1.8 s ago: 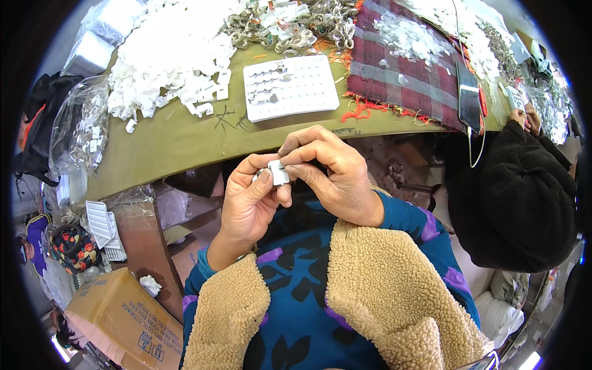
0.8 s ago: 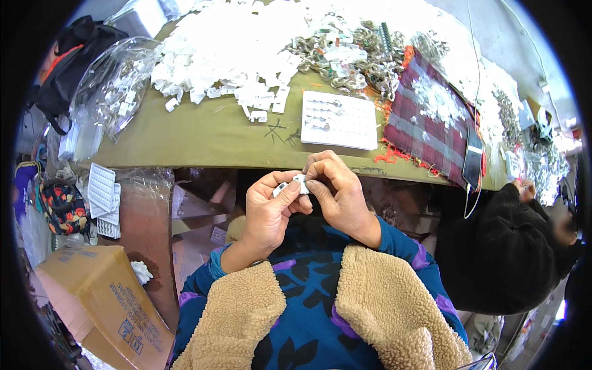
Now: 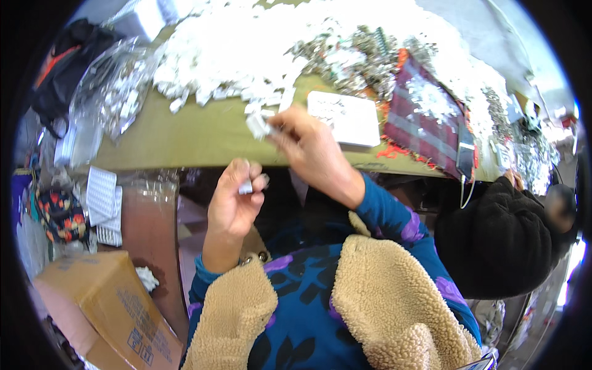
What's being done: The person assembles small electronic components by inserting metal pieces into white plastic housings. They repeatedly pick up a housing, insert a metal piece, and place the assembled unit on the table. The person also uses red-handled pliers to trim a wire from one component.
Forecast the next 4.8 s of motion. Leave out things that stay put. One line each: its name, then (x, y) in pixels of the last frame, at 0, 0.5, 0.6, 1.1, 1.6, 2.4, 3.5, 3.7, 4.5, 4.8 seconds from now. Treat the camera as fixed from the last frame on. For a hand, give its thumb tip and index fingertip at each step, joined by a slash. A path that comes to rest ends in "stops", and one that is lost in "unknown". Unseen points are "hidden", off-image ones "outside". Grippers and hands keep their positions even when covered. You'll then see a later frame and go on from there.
white plastic housing: (245, 188) (278, 176) hidden hidden hidden (286, 190) (293, 206) (291, 203) (284, 206) (284, 197)
white plastic housing: (258, 126) (290, 169) (286, 166) (283, 166) (274, 152) (299, 179) (293, 178) (293, 176) (295, 193) (296, 187)
coiled LED wire bundle: hidden hidden hidden (327, 61) (326, 74) (338, 203) hidden hidden hidden (335, 213)
left hand: (238, 163)/(243, 167) (288, 176)/(295, 165) (280, 171)/(292, 162) (276, 170)/(287, 160) (273, 158)/(282, 145) (307, 190)/(305, 176) (291, 188)/(295, 175) (289, 184)/(294, 173) (310, 198)/(297, 186) (303, 192)/(301, 181)
right hand: (273, 139)/(272, 131) (310, 162)/(303, 147) (334, 120)/(333, 119) (333, 72)/(330, 71) (331, 72)/(322, 71) (321, 194)/(324, 187) (310, 195)/(311, 183) (307, 201)/(308, 186) (320, 196)/(323, 191) (316, 194)/(315, 196)

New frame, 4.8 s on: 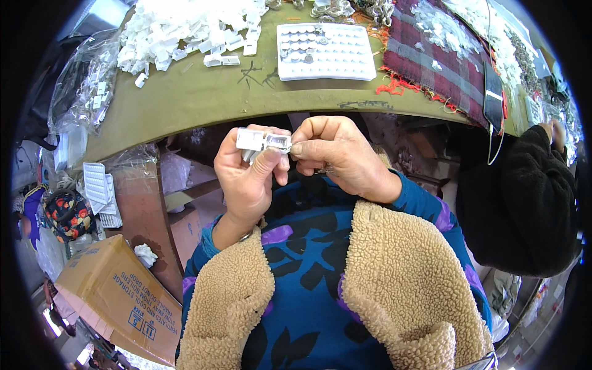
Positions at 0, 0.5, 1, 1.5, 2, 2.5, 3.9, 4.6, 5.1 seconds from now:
white plastic housing: (249, 155) (267, 158) (256, 143) (260, 144) (263, 146) (270, 148) (273, 154) (266, 174) (284, 186)
white plastic housing: (264, 141) (285, 128) (275, 117) (277, 119) (273, 108) (280, 113) (281, 115) (271, 136) (295, 158)
coiled LED wire bundle: (319, 169) hidden hidden hidden (295, 136) (299, 147) hidden hidden hidden
left hand: (272, 146)/(271, 133) (281, 139)/(284, 137) (264, 127)/(271, 121) (267, 126)/(273, 121) (259, 116)/(271, 109) (274, 127)/(282, 116) (270, 126)/(281, 115) (264, 141)/(273, 140) (295, 167)/(295, 170)
right hand: (293, 147)/(294, 149) (298, 147)/(302, 136) (324, 70)/(312, 55) (331, 55)/(326, 45) (338, 63)/(329, 56) (299, 130)/(292, 117) (300, 117)/(299, 108) (279, 172)/(275, 150) (288, 149)/(292, 151)

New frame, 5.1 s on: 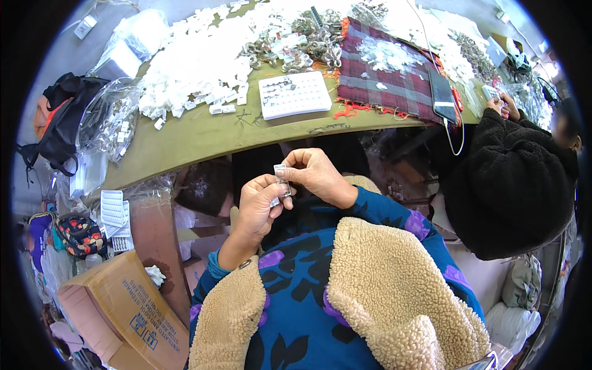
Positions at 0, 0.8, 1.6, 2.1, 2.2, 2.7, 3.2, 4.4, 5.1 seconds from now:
white plastic housing: (275, 202) hidden hidden (282, 157) (288, 160) (284, 164) (267, 163) (278, 176) (286, 177)
white plastic housing: (281, 178) (272, 182) (255, 175) (294, 166) (300, 172) (302, 152) (284, 150) (292, 161) (302, 161)
coiled LED wire bundle: hidden hidden (272, 188) (303, 157) (309, 163) (304, 169) hidden (300, 174) (307, 175)
left hand: (282, 185)/(282, 188) (259, 172)/(270, 177) (243, 171)/(256, 167) (287, 159)/(293, 159) (295, 166)/(299, 163) (294, 145)/(302, 145) (274, 149)/(283, 140) (284, 155)/(293, 151) (296, 156)/(304, 149)
right hand: (275, 170)/(279, 174) (281, 195)/(282, 190) (369, 90)/(370, 87) (367, 80)/(364, 78) (370, 79)/(369, 78) (377, 76)/(372, 80) (300, 143)/(288, 123) (370, 87)/(369, 83) (449, 97)/(454, 104)

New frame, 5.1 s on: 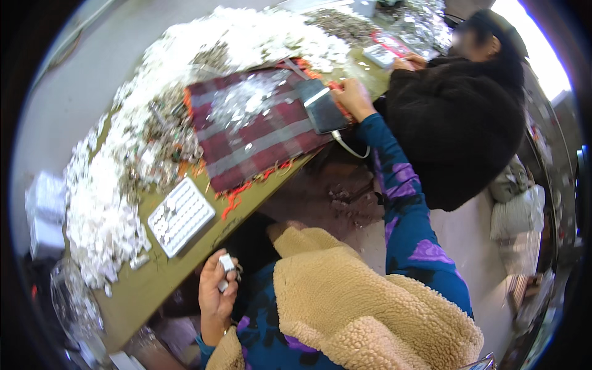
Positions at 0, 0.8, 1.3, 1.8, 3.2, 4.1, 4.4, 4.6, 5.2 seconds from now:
white plastic housing: (223, 286) (190, 291) (193, 291) (197, 301) (220, 279) (229, 275) (225, 278) stops
white plastic housing: (227, 263) (197, 278) (199, 276) (206, 286) (234, 275) (242, 272) (238, 275) stops
coiled LED wire bundle: (239, 272) hidden hidden (198, 270) hidden (245, 285) (243, 287) stops
red-handled snips: (340, 100) (231, 282) (231, 279) (242, 282) (287, 122) (339, 90) stops
left hand: (218, 263)/(222, 251) (197, 283)/(188, 265) (202, 281)/(190, 264) (215, 288)/(204, 276) (234, 279)/(232, 268) (242, 275)/(241, 265) stops
right hand: (332, 89)/(342, 91) (214, 272)/(217, 287) (216, 264)/(216, 286) (227, 272)/(226, 290) (285, 126)/(288, 111) (310, 122)/(307, 119) (254, 149)/(253, 145) (258, 140)/(255, 132) (242, 137)/(243, 135)

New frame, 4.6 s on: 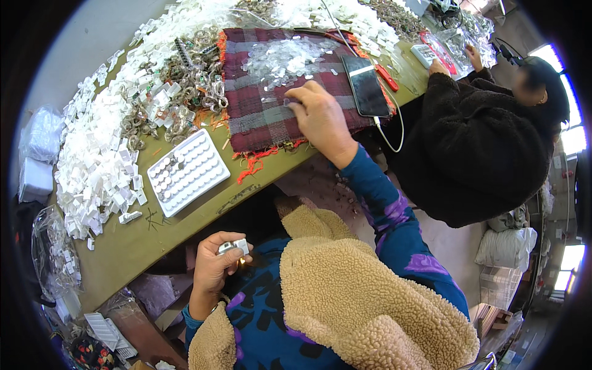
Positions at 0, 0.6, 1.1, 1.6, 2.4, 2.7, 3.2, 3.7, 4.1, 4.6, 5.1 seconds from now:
white plastic housing: (226, 247) (222, 246) (223, 247) (208, 257) hidden hidden hidden hidden hidden hidden (194, 279)
white plastic housing: (240, 246) (237, 244) (238, 245) (221, 241) (206, 233) (203, 228) (166, 223) (166, 233) (170, 226) (182, 241) (196, 257)
coiled LED wire bundle: (242, 262) (241, 262) (239, 263) (231, 259) (217, 252) (215, 251) (187, 245) hidden hidden hidden (211, 271)
left hand: (240, 250)/(241, 237) (238, 247)/(238, 234) (238, 249)/(239, 236) (213, 246)/(217, 227) (196, 235)/(205, 224) (194, 234)/(202, 226) (157, 228)/(162, 222) (156, 240)/(160, 234) (162, 233)/(166, 226) (175, 250)/(178, 243) (186, 261)/(193, 244)
right hand: (293, 105)/(291, 95) (274, 97)/(276, 95) (286, 92)/(280, 79) (224, 203)/(217, 200) (206, 223)/(202, 223) (206, 217)/(204, 222) (160, 218)/(162, 220) (160, 225)/(162, 225) (164, 222)/(166, 223) (181, 234)/(183, 237) (196, 250)/(192, 248)

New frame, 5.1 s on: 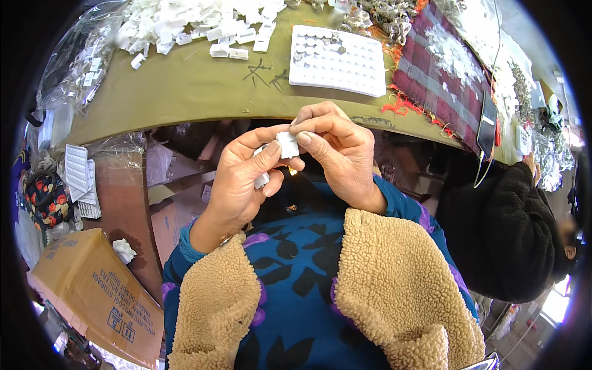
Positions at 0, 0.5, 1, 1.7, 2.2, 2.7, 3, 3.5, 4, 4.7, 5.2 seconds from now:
white plastic housing: (261, 166) (268, 161) (269, 165) (269, 168) (261, 165) (270, 164) (224, 164) (112, 173) hidden hidden hidden
white plastic housing: (288, 144) (294, 141) (293, 143) (294, 148) (286, 140) (293, 146) (230, 135) (98, 70) hidden hidden hidden
coiled LED wire bundle: (292, 170) (293, 162) (292, 167) (292, 169) (289, 167) (278, 161) (270, 157) (183, 147) hidden hidden hidden
white plastic housing: (228, 52) (228, 52) (228, 52) (228, 52) (228, 52) (228, 52) (228, 52) (228, 52) (228, 52) (228, 64) (306, 113)
left hand: (272, 141)/(289, 129) (282, 138)/(295, 126) (281, 138)/(294, 128) (285, 144)/(297, 131) (273, 137)/(288, 126) (288, 142)/(293, 135) (214, 122)/(239, 121) (99, 157)/(107, 163) unknown
right hand: (298, 137)/(295, 132) (300, 136)/(301, 129) (300, 136)/(300, 133) (305, 146)/(305, 140) (296, 140)/(298, 120) (302, 140)/(304, 139) (324, 121)/(311, 111) (310, 135)/(303, 127) (386, 92)/(385, 81) (369, 107)/(368, 93) (302, 117)/(307, 109)

